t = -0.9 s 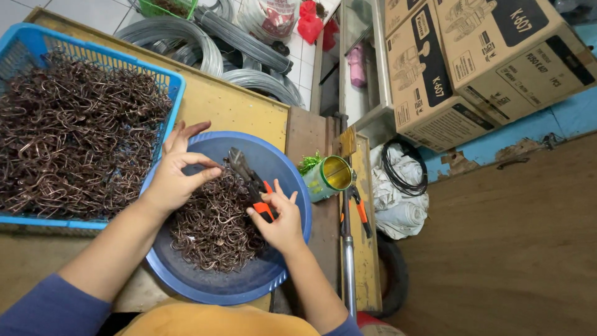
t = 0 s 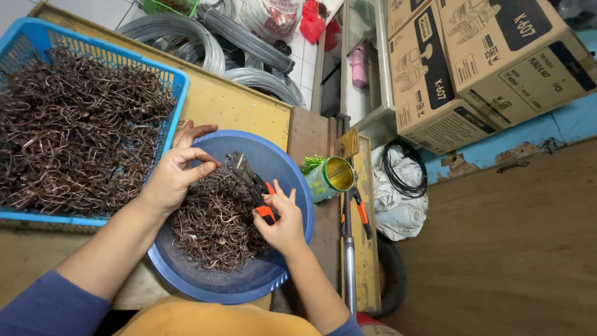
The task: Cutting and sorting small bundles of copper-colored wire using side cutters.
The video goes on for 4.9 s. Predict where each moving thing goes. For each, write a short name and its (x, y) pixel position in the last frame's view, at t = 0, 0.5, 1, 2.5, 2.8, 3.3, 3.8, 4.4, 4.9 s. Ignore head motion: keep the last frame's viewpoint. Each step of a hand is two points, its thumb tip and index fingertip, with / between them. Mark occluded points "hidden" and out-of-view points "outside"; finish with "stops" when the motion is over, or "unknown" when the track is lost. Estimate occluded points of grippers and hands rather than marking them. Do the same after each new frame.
left hand: (218, 163)/(219, 164) (219, 167)/(220, 167) (226, 176)/(227, 173) (223, 171)/(224, 171) (227, 176)/(226, 175) (228, 178)/(226, 175) (224, 173)/(223, 172) stops
right hand: (255, 214)/(263, 211) (261, 216)/(276, 199) (259, 213)/(266, 182) (253, 209)/(262, 187) (257, 207)/(262, 184) (259, 215)/(265, 192) (259, 213)/(259, 197) (258, 208)/(264, 190) (257, 210)/(262, 196)

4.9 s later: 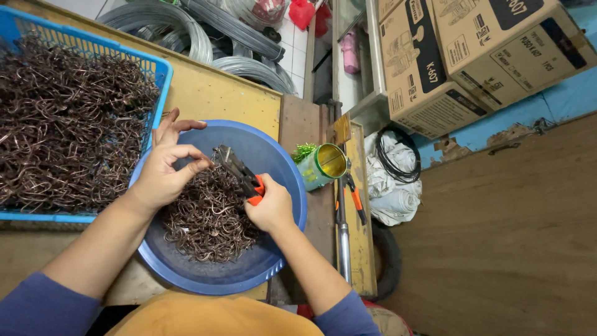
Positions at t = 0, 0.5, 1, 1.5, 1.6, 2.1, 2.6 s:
orange and black side cutters: (243, 175) (239, 174) (238, 173) (237, 172) (237, 172) (235, 182) (235, 186)
small copper wire bundle: (215, 159) (210, 151) (209, 150) (207, 148) (208, 149) (208, 153) (210, 157)
left hand: (211, 162)/(210, 162) (205, 153)/(201, 154) (205, 152)/(202, 153) (203, 152)/(202, 153) (203, 152)/(202, 152) (205, 152)/(199, 154) (206, 156)/(201, 158)
right hand: (248, 201)/(252, 187) (241, 207)/(249, 178) (230, 197)/(249, 177) (244, 185)/(247, 185) (243, 185)/(247, 186) (236, 207)/(243, 188) (230, 213)/(237, 196)

